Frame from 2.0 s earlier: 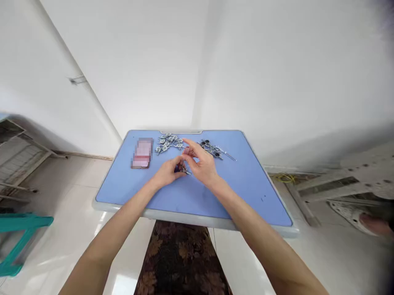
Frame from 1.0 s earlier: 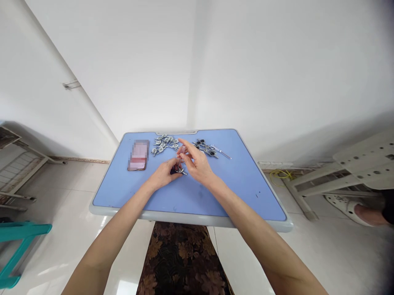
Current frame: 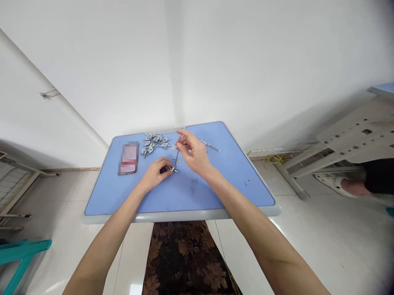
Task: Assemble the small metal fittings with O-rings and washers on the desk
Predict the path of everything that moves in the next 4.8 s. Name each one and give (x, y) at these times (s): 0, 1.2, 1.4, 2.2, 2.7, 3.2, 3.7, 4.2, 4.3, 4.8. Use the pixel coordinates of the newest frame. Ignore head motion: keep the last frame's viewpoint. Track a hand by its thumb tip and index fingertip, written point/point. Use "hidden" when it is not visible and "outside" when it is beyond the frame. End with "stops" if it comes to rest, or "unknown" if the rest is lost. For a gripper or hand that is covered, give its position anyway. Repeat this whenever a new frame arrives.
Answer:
right hand: (179, 144)/(175, 132) (179, 144)/(175, 133) (178, 145)/(174, 134) (177, 147)/(174, 136) (175, 147)/(173, 136) (174, 148)/(171, 138) (174, 149)/(173, 141) (174, 148)/(174, 140) (175, 148)/(175, 140) (172, 152)/(168, 144)

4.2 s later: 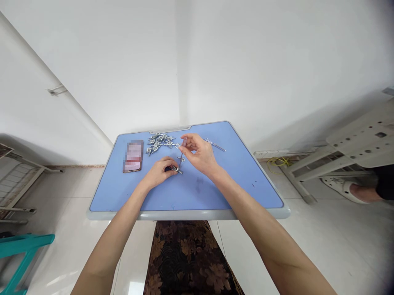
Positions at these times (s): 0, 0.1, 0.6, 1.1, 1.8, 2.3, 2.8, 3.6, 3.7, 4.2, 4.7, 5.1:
right hand: (180, 147)/(181, 139) (181, 147)/(181, 139) (178, 151)/(175, 143) (180, 148)/(180, 140) (176, 150)/(175, 138) (177, 149)/(173, 142) (174, 149)/(172, 141) (177, 149)/(170, 143) (173, 150)/(172, 146) (174, 150)/(168, 144) (180, 149)/(169, 141) (178, 148)/(173, 142)

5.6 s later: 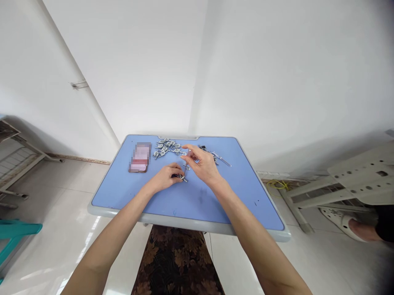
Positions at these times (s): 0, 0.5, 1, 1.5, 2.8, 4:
right hand: (183, 156)/(180, 148) (185, 154)/(184, 154) (187, 156)/(186, 152) (189, 158)/(183, 149) (192, 155)/(189, 150) (191, 155)/(192, 148)

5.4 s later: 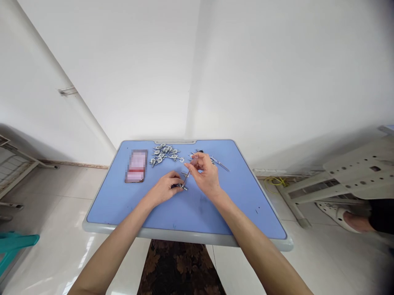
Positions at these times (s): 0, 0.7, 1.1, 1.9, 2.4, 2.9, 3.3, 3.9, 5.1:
right hand: (186, 163)/(191, 157) (185, 166)/(186, 159) (186, 165)/(182, 154) (186, 163)/(182, 155) (189, 162)/(180, 153) (185, 163)/(183, 156) (186, 163)/(182, 157) (185, 165)/(180, 158) (183, 157)/(183, 147)

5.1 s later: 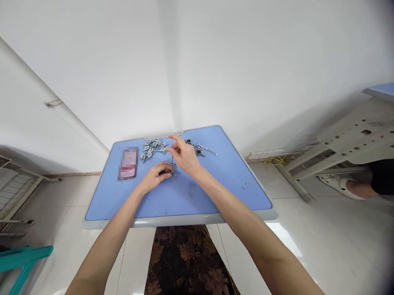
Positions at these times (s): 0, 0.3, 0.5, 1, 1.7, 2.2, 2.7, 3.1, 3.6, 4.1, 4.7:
metal fitting with black knob: (168, 172) (168, 173) (169, 173) (171, 175) (175, 174) stops
left hand: (172, 174)/(174, 172) (173, 174)/(174, 172) (173, 175)/(175, 174) (175, 176)/(175, 174) (178, 178)/(177, 174) stops
right hand: (168, 148)/(167, 138) (168, 147)/(168, 141) (167, 149)/(169, 142) (171, 153)/(164, 147) (174, 150)/(172, 144) (173, 153)/(169, 148) (175, 151)/(169, 145) (174, 153)/(167, 147) (173, 155)/(168, 148) (171, 153)/(174, 151) (175, 149)/(182, 148)

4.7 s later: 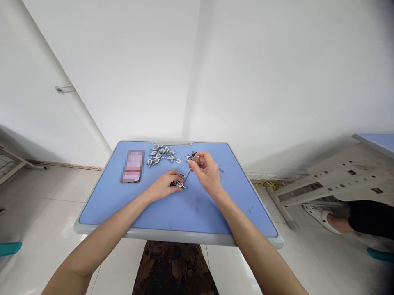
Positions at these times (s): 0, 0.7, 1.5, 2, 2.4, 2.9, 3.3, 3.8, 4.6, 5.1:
right hand: (188, 160)/(195, 160) (187, 161)/(193, 161) (189, 161)/(195, 160) (189, 162)/(194, 161) (188, 164)/(193, 162) (186, 167)/(190, 166) (184, 168)/(188, 167) (188, 165)/(192, 163) (183, 171)/(184, 168) (185, 169)/(178, 160)

